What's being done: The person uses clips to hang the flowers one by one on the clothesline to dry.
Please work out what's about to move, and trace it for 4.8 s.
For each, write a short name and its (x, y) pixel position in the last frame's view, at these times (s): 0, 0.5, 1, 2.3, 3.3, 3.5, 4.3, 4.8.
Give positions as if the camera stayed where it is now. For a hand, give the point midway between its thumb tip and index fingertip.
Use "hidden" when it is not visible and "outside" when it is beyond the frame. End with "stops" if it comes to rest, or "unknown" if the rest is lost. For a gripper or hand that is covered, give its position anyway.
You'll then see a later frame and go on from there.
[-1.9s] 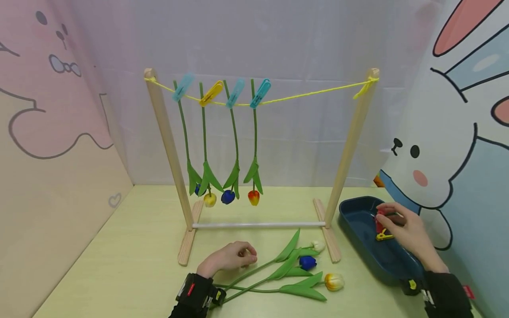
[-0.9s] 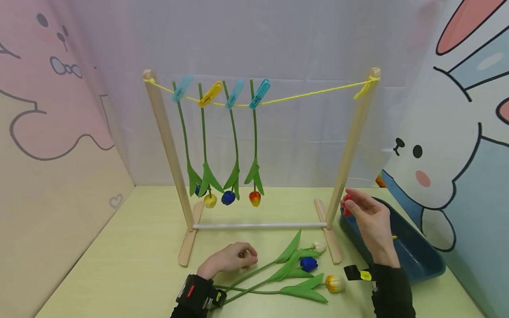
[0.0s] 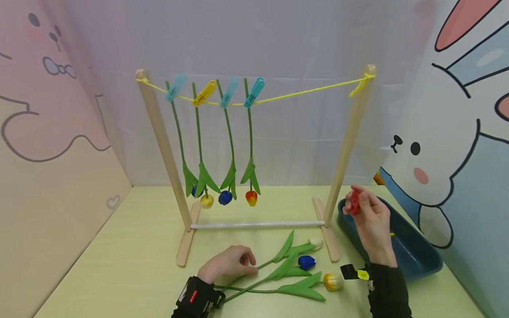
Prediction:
red clothes clip: (355, 202) (354, 202) (360, 201) (362, 204) (367, 207) stops
white tulip: (274, 260) (273, 259) (273, 259) (271, 252) (273, 234) (272, 227) (270, 220) (271, 227)
left hand: (255, 270) (253, 274) (252, 274) (251, 261) (252, 241) (251, 236) (244, 224) (245, 222)
right hand: (355, 191) (353, 189) (359, 190) (360, 194) (366, 194) stops

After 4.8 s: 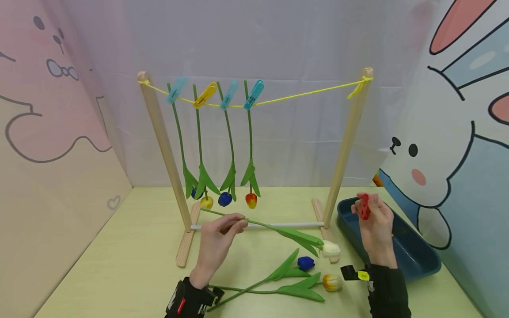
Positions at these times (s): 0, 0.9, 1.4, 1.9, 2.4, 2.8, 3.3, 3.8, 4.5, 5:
red clothes clip: (364, 207) (364, 206) (358, 198) (353, 180) (342, 148) (330, 127) (322, 111) (302, 90) (282, 92) (277, 96)
white tulip: (270, 227) (252, 222) (243, 213) (258, 192) (269, 174) (273, 161) (275, 153) (274, 149) stops
left hand: (245, 223) (226, 213) (229, 206) (252, 188) (262, 172) (268, 157) (270, 148) (272, 143) stops
right hand: (365, 196) (364, 195) (362, 191) (356, 172) (343, 140) (332, 116) (325, 96) (308, 73) (288, 74) (283, 79)

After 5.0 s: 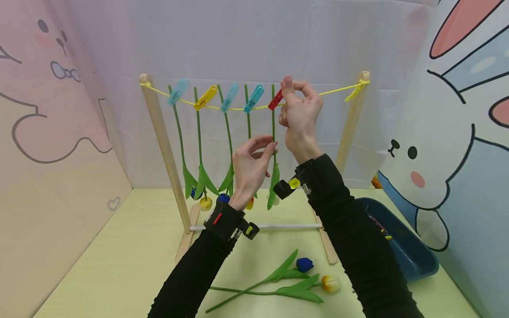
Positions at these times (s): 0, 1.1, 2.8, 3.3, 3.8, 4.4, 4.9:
yellow clothes clip: (388, 238) (388, 238) (388, 238) (376, 236) (370, 224) (368, 212) (344, 211)
left hand: (274, 142) (271, 229) (262, 261) stops
right hand: (283, 82) (339, 157) unknown

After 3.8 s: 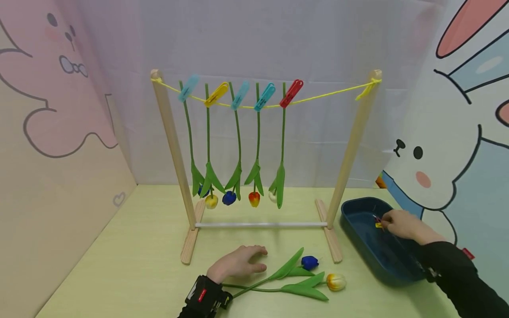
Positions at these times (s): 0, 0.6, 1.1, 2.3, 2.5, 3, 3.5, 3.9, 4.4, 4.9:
blue tulip: (270, 279) (270, 279) (270, 279) (270, 279) (270, 279) (271, 277) (270, 276) (268, 272) (261, 252) (264, 230)
yellow clothes clip: (379, 225) (380, 213) (358, 211) (348, 212) (351, 211) (349, 210) (350, 207) (354, 209) (357, 207) (360, 206)
left hand: (266, 262) (266, 262) (267, 262) (269, 265) (270, 267) (271, 278) (266, 283) (264, 278) (256, 255) (259, 238)
right hand: (381, 224) (380, 206) (355, 201) (345, 204) (347, 204) (348, 200) (349, 196) (350, 195) (354, 193) (357, 193)

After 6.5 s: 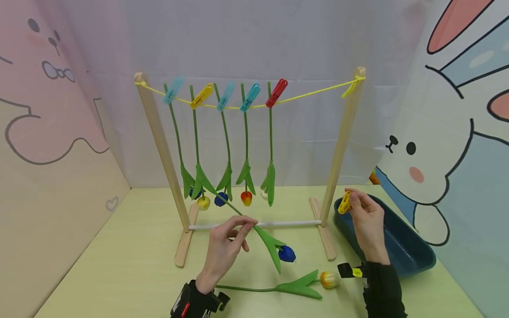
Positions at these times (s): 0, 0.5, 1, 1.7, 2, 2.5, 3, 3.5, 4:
blue tulip: (251, 222) (262, 211) (283, 184) (294, 155) (296, 143) stops
yellow clothes clip: (344, 203) (349, 195) (354, 163) (333, 120) (321, 98) (307, 88) (303, 91) (301, 95) (306, 90)
left hand: (253, 225) (262, 214) (287, 191) (298, 157) (300, 146) (298, 141) (295, 141) (295, 142) (293, 157)
right hand: (347, 192) (354, 185) (362, 153) (344, 106) (333, 82) (316, 70) (313, 71) (307, 75) (322, 93)

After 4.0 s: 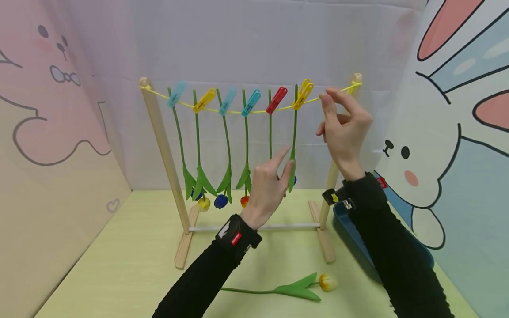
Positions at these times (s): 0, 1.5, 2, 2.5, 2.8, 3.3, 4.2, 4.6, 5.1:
purple clothes clip: hidden hidden hidden (363, 224) (364, 217) (352, 196) (326, 207) (332, 206) (337, 207)
left hand: (292, 160) (260, 276) (260, 277) (260, 276) (260, 278) (260, 280) (254, 292) (254, 291) (255, 288)
right hand: (321, 98) (362, 223) unknown

